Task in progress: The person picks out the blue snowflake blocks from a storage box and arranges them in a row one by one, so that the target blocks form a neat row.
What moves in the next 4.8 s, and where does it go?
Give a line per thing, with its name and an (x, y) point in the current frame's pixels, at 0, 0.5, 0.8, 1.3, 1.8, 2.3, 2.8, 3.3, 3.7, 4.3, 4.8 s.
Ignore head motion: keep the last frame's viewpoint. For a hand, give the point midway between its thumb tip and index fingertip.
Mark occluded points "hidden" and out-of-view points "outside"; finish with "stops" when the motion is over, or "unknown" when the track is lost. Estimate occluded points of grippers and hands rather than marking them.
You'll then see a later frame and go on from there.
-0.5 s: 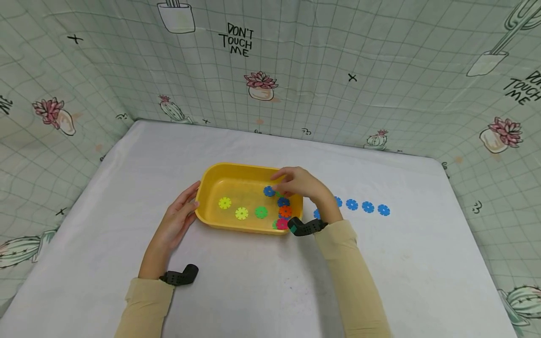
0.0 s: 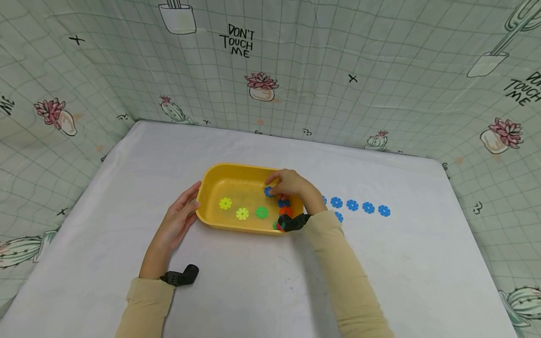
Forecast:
blue snowflake block: (269, 192) (269, 191) (268, 192) (268, 193) (269, 199) (268, 201) (269, 198) (284, 197) (303, 200) (335, 206) (352, 215)
right hand: (269, 189) (270, 192) (270, 193) (270, 194) (273, 198) (273, 199) (274, 194) (290, 195) (311, 197) (342, 206) (358, 214)

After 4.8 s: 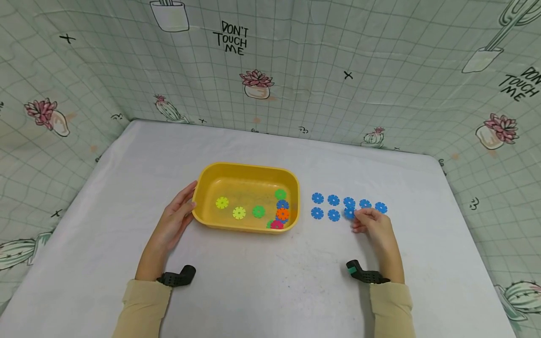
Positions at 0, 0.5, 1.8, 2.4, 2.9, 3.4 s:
right hand: (355, 211) (355, 217) (355, 216) (311, 208) (283, 210) (279, 214)

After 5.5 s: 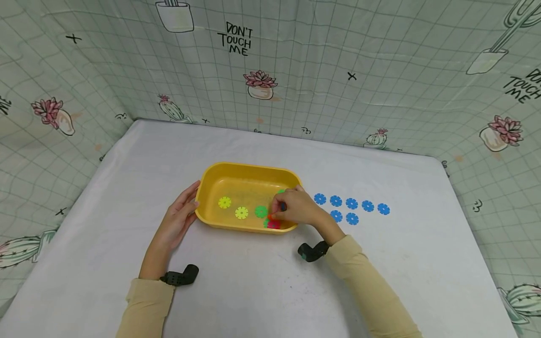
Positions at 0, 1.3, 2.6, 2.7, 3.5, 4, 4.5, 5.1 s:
blue snowflake block: hidden (275, 219) (329, 209) (333, 209) (361, 214) (370, 220) stops
orange snowflake block: (273, 216) (260, 223) stops
right hand: (275, 215) (273, 211) (332, 206) (338, 206) (365, 213) (375, 218) stops

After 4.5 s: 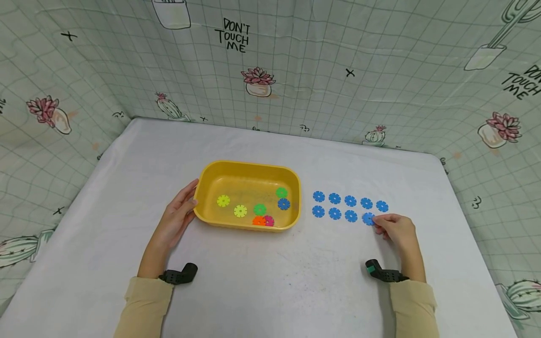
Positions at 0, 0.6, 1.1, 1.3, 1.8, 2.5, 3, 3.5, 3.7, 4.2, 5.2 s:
right hand: (374, 218) (374, 220) (373, 221) (373, 221) (374, 220) (363, 207) (327, 200) (296, 196) (289, 196) (282, 198) (282, 204)

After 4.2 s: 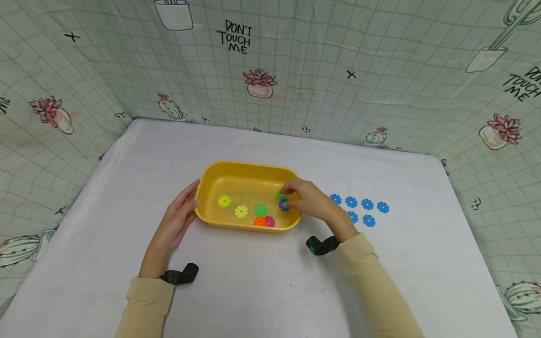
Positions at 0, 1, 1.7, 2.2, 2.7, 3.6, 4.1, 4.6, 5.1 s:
blue snowflake block: (284, 204) (282, 206) (281, 206) (280, 208) (275, 208) (316, 206) (358, 210) (386, 220) (386, 223)
right hand: (283, 199) (283, 205) (282, 207) (280, 206) (276, 206) (324, 204) (365, 209) (391, 218) (391, 222)

